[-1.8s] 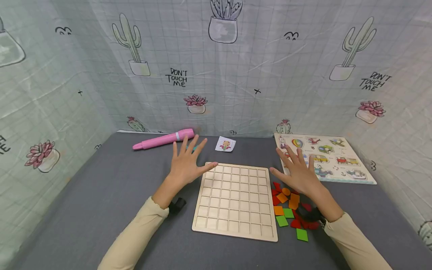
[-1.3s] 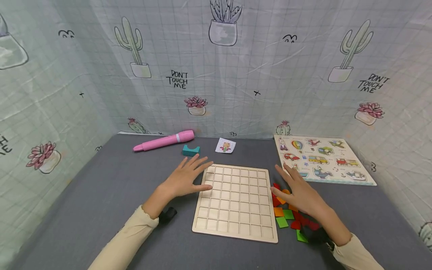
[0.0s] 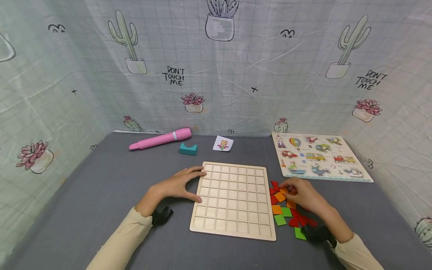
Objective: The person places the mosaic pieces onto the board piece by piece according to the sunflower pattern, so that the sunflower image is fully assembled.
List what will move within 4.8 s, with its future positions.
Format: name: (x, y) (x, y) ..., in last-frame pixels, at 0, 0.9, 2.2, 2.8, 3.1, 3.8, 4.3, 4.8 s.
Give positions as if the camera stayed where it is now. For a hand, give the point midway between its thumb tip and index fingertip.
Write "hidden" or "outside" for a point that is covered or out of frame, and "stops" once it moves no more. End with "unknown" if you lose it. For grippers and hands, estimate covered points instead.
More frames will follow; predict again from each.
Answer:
orange round mosaic piece: (284, 191) (282, 188) (243, 184) (234, 186) stops
right hand: (281, 192) (279, 189) (240, 186) (233, 189) (232, 188) (247, 186) (268, 190) (278, 200)

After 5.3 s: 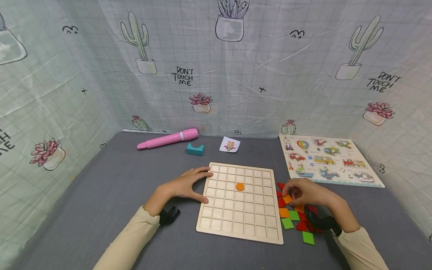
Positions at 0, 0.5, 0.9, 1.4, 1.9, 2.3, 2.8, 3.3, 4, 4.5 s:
orange square mosaic piece: (288, 199) (288, 198) (278, 193) (260, 187) (246, 180) (241, 178) stops
right hand: (286, 202) (286, 200) (276, 196) (257, 189) (243, 182) (241, 180) (239, 180) (250, 179) (270, 185) (277, 189)

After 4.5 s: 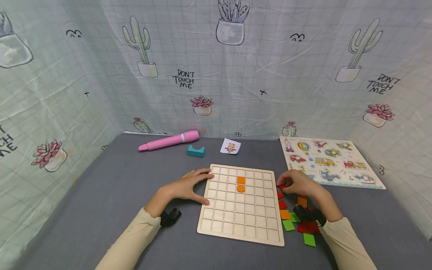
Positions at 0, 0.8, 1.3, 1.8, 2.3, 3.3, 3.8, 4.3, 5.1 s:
red triangle mosaic piece: (282, 187) (280, 180) (267, 182) (255, 181) (250, 181) stops
right hand: (279, 190) (274, 183) (262, 185) (249, 185) (248, 184) (250, 181) (267, 185) (281, 189) (279, 189)

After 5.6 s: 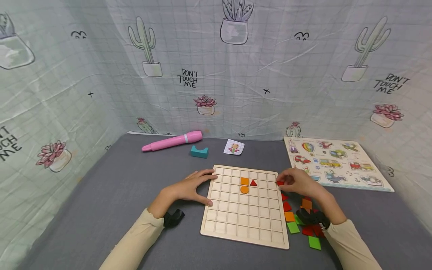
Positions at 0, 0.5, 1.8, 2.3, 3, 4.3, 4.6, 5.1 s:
red triangle mosaic piece: (280, 183) (261, 177) (235, 180) stops
right hand: (277, 186) (258, 182) (234, 182) (233, 182) (239, 187) (290, 197) (301, 199) (305, 204)

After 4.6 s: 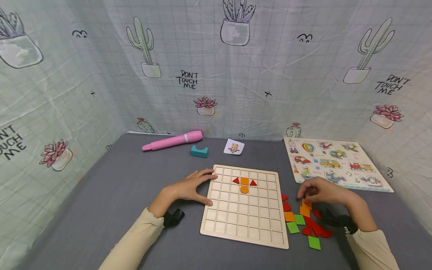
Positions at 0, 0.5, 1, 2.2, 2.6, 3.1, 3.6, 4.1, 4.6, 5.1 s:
orange square mosaic piece: (306, 204) (305, 204) (294, 199) (278, 194) (261, 192) (254, 192) stops
right hand: (301, 200) (304, 205) (293, 201) (277, 196) (260, 195) (253, 194) (252, 194) (253, 195) (272, 200) (286, 212)

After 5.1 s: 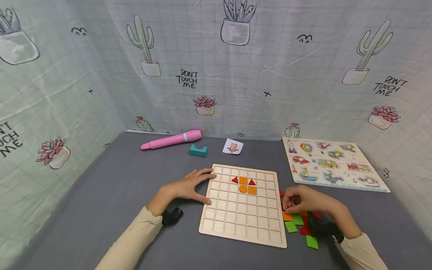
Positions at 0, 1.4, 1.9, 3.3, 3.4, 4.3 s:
orange square mosaic piece: (288, 217) (287, 208) (288, 207) (246, 192) (243, 191) (233, 188)
right hand: (285, 212) (286, 210) (286, 209) (244, 194) (240, 194) (231, 191)

